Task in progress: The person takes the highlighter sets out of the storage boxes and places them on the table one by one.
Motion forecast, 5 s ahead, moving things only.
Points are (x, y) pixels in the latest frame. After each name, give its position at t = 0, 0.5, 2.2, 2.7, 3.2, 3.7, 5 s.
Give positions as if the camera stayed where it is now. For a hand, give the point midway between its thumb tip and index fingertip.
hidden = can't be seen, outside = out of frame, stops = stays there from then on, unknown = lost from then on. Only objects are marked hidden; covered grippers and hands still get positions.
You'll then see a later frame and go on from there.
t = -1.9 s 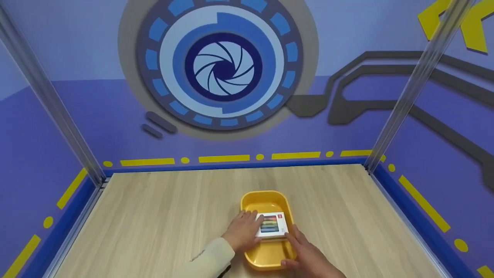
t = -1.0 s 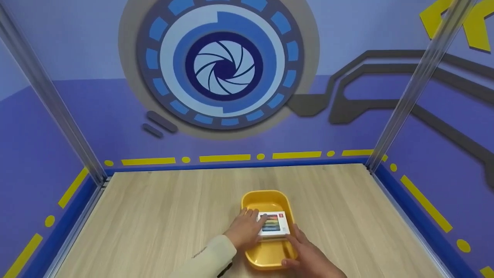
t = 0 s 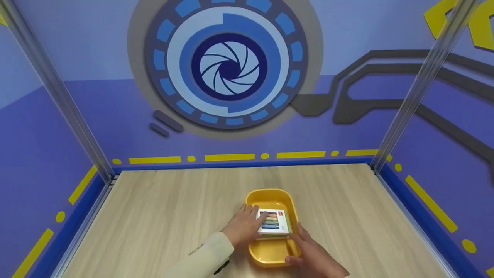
white highlighter set box: (270, 221) (269, 220) (246, 207) (242, 207) (237, 207) (233, 205) (228, 208)
left hand: (269, 228) (266, 225) (243, 213) (240, 213) (235, 212) (232, 210) (226, 212)
right hand: (286, 246) (286, 246) (293, 239) (296, 240) (291, 242) (290, 246) (288, 251)

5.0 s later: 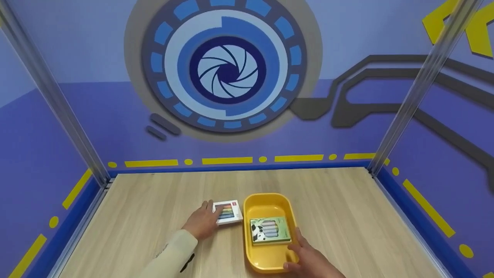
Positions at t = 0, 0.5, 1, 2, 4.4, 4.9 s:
left hand: (223, 217) (223, 218) (225, 219) (224, 216) (242, 207) (252, 211)

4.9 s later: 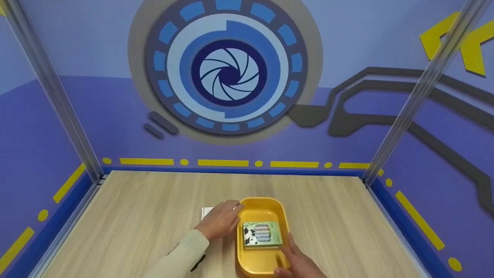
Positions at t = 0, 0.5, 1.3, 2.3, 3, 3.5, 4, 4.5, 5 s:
left hand: (245, 214) (250, 217) (258, 225) (264, 238) (265, 240) (266, 240) (262, 238) (262, 233) (260, 234)

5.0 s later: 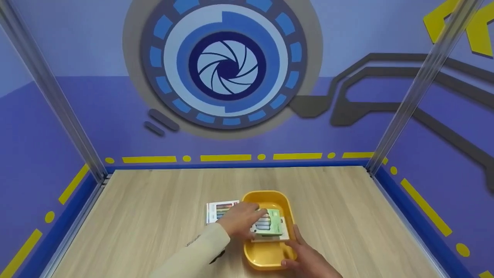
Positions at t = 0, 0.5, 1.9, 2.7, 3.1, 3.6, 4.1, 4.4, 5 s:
green panda highlighter set box: (262, 222) (257, 218) (240, 224) (228, 227) (223, 227) (224, 234) stops
left hand: (265, 227) (260, 223) (242, 228) (233, 231) (227, 231) (226, 236) stops

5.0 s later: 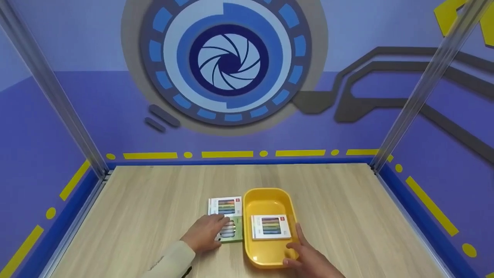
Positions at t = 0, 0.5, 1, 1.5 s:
left hand: (229, 233) (233, 227) (242, 214) (255, 215)

